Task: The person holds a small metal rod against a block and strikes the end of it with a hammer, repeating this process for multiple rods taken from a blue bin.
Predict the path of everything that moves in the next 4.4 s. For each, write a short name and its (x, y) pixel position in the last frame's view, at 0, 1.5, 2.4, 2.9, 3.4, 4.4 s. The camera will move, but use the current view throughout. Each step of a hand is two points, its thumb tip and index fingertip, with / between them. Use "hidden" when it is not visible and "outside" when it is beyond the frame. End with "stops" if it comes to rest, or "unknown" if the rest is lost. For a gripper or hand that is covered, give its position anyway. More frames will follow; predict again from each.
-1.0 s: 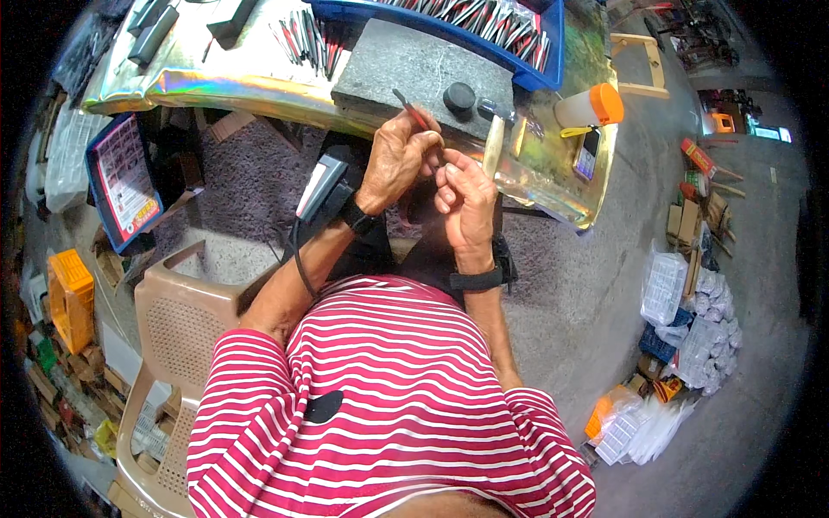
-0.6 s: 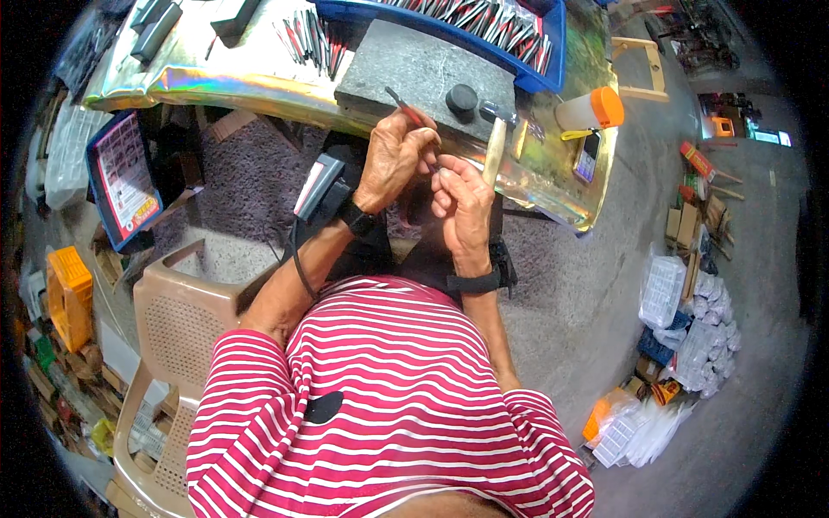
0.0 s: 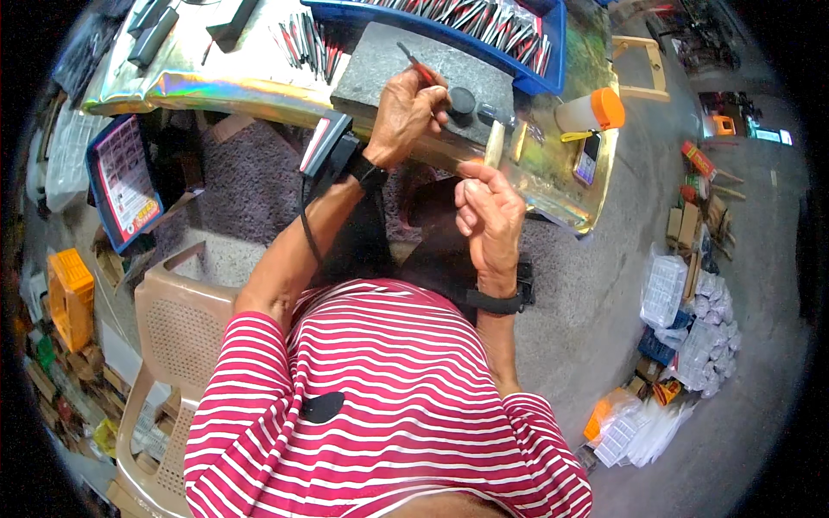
small metal rod tool with red grip: (420, 67) (452, 70) (451, 71) (453, 70) (458, 74) (481, 90)
left hand: (441, 87)/(445, 91) (464, 90)/(463, 88) (463, 91)/(461, 89) (466, 88)/(461, 85) (461, 91)/(462, 87) (465, 105)/(472, 94)
right hand: (471, 183)/(466, 166) (503, 182)/(500, 172) (504, 182)/(500, 173) (503, 183)/(500, 173) (504, 182)/(501, 172) (486, 169)/(488, 175)

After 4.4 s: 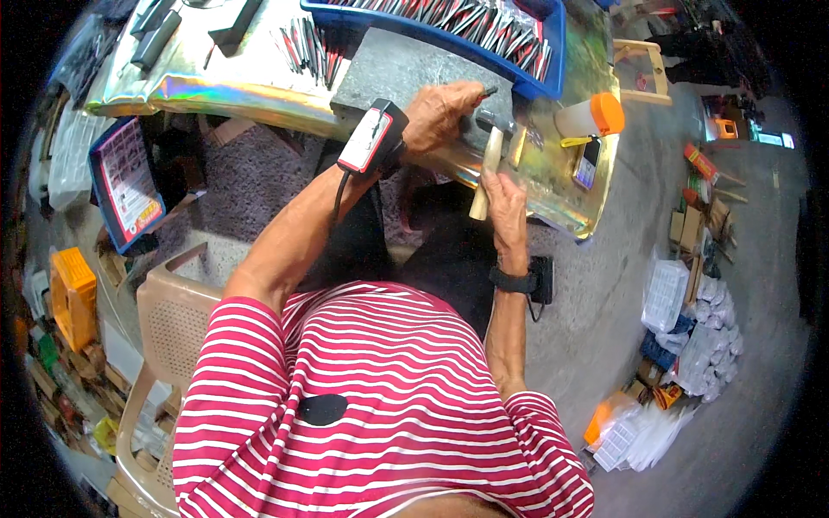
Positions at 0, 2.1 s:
wooden-handled hammer: (491, 158) (519, 155)
right hand: (484, 174)/(487, 179) (514, 170)/(505, 180)

